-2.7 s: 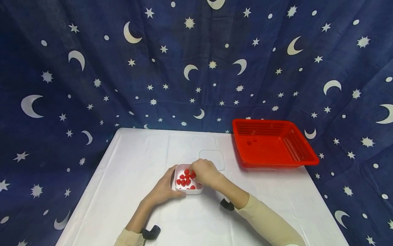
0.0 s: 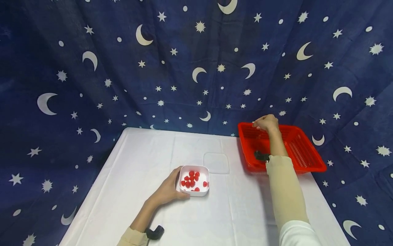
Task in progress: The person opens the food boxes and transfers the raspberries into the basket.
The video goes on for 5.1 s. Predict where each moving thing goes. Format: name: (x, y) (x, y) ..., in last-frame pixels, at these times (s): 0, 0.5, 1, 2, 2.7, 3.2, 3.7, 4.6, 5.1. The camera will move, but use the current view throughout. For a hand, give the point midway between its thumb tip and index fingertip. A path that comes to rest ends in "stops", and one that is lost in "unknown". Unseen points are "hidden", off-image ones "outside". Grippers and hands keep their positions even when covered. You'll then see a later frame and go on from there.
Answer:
red raspberry: (253, 124) (255, 137) (256, 141) hidden hidden hidden hidden hidden hidden
right hand: (257, 125) (260, 136) (262, 141) (260, 143) (255, 124) (216, 138) (198, 177) (194, 191) (194, 193)

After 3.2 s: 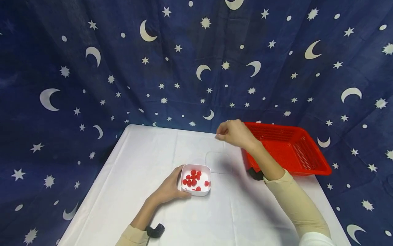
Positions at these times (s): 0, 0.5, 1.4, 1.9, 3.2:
red raspberry: hidden hidden (196, 189) (197, 188) (201, 155)
right hand: (220, 137) (200, 176) (196, 191) (196, 192) (203, 157)

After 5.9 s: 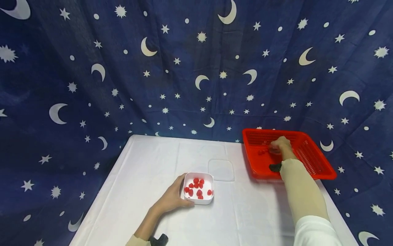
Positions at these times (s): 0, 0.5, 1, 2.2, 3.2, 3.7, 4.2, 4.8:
red raspberry: (201, 197) (201, 197) (201, 197) (201, 197) (201, 197) (200, 193) (199, 188) (200, 182)

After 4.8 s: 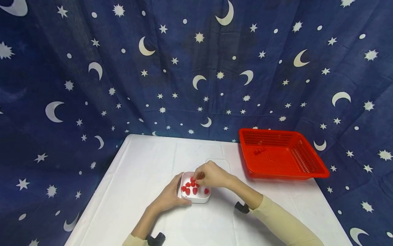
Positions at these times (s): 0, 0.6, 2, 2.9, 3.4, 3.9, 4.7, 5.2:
red raspberry: (197, 181) (211, 148) (252, 131) hidden hidden hidden hidden hidden
right hand: (197, 182) (211, 148) (254, 128) (266, 143) (262, 145) (262, 138) (212, 142) (200, 188)

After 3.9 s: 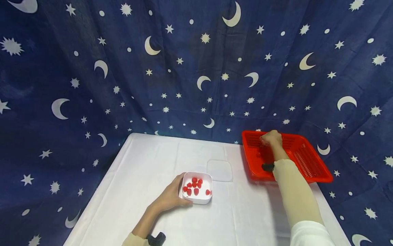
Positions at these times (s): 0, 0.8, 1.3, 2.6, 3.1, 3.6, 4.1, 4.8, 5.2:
red raspberry: (208, 192) (208, 192) (208, 192) hidden (202, 178) (216, 145) (238, 126) (256, 138) (261, 146)
right hand: (265, 140) (216, 143) (202, 189) (206, 193) (204, 179) (216, 147) (239, 127) (260, 136) (265, 145)

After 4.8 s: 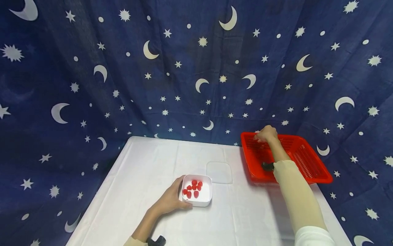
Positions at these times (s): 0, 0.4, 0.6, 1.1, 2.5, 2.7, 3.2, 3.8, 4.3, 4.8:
red raspberry: (255, 139) (260, 148) hidden hidden hidden hidden hidden hidden hidden hidden
red raspberry: hidden hidden hidden hidden hidden hidden hidden hidden (189, 188) (195, 164)
right hand: (259, 138) (265, 146) (268, 148) (270, 148) (213, 147) (198, 169) (188, 197) (189, 199) (189, 191) (197, 167)

